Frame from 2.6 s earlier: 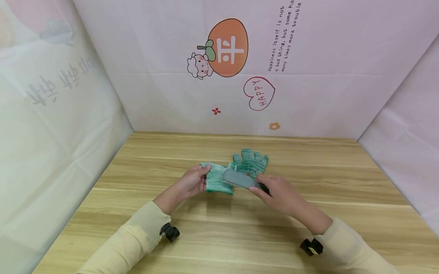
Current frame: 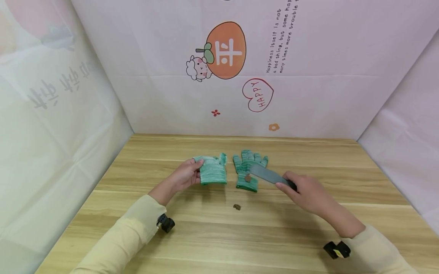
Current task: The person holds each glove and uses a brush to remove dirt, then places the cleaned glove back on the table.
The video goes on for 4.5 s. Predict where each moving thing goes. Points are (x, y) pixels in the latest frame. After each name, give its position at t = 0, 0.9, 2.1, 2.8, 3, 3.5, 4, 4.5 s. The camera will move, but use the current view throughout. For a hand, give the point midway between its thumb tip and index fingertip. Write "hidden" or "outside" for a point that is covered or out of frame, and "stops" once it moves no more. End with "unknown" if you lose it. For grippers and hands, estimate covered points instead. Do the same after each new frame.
gray brush with black handle: (272, 177) (277, 177) (277, 179) (277, 179) (277, 180) (278, 179) (286, 177) (292, 173)
left hand: (211, 163) (215, 154) (215, 159) (211, 161) (209, 162) (206, 164) (205, 162) (209, 157)
right hand: (284, 187) (288, 187) (289, 189) (289, 189) (289, 190) (290, 189) (297, 187) (304, 184)

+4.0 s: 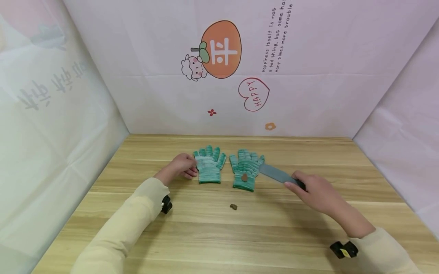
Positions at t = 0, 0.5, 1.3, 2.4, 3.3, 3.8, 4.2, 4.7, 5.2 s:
gray brush with black handle: (282, 177) (288, 173) (293, 165) (291, 167) stops
left hand: (202, 162) (206, 157) (227, 161) (242, 172) (242, 178) (242, 178) (240, 173) (235, 168) (238, 169)
right hand: (294, 186) (300, 183) (305, 175) (302, 176) (303, 179) stops

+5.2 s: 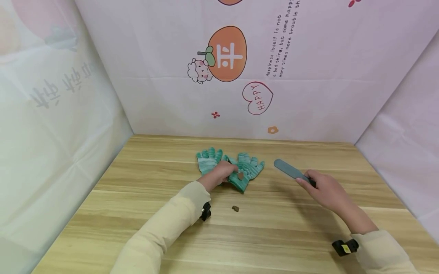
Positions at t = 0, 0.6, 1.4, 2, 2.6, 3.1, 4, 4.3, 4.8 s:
green knit glove with brown spot: (244, 171) (245, 171) (237, 168) (234, 168) (232, 166) (231, 167) (232, 170) stops
gray brush with black handle: (294, 173) (292, 173) (292, 173) (287, 172) (276, 169) (257, 167) (244, 170) (245, 172) (249, 173)
left hand: (240, 172) (243, 170) (237, 164) (234, 165) (231, 162) (229, 164) (229, 164) (228, 166) (227, 168)
right hand: (306, 183) (304, 183) (304, 182) (299, 182) (287, 179) (270, 177) (257, 180) (257, 181) (261, 181)

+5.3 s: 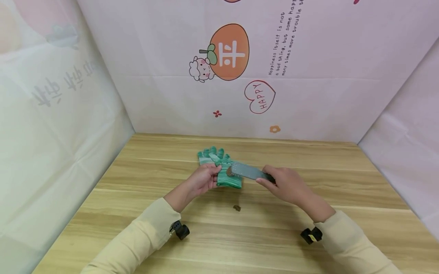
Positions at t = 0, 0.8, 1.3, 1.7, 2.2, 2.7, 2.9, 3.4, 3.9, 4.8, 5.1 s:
gray brush with black handle: (252, 173) (245, 172) (253, 173) (250, 169) (241, 172) (251, 174) (254, 174) (244, 172) (247, 174) (247, 174) (242, 178)
right hand: (265, 181) (258, 181) (265, 181) (262, 178) (254, 180) (264, 182) (266, 183) (258, 181) (260, 184) (260, 183) (256, 185)

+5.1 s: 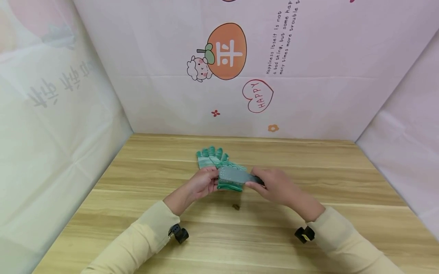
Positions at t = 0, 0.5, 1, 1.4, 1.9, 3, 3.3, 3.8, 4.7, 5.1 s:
gray brush with black handle: (241, 177) (250, 177) (257, 173) (243, 172) (242, 174) (255, 172) (246, 170) (239, 173) (251, 176) (254, 174)
right hand: (254, 184) (263, 184) (269, 181) (256, 181) (254, 182) (267, 180) (259, 178) (253, 181) (262, 183) (266, 182)

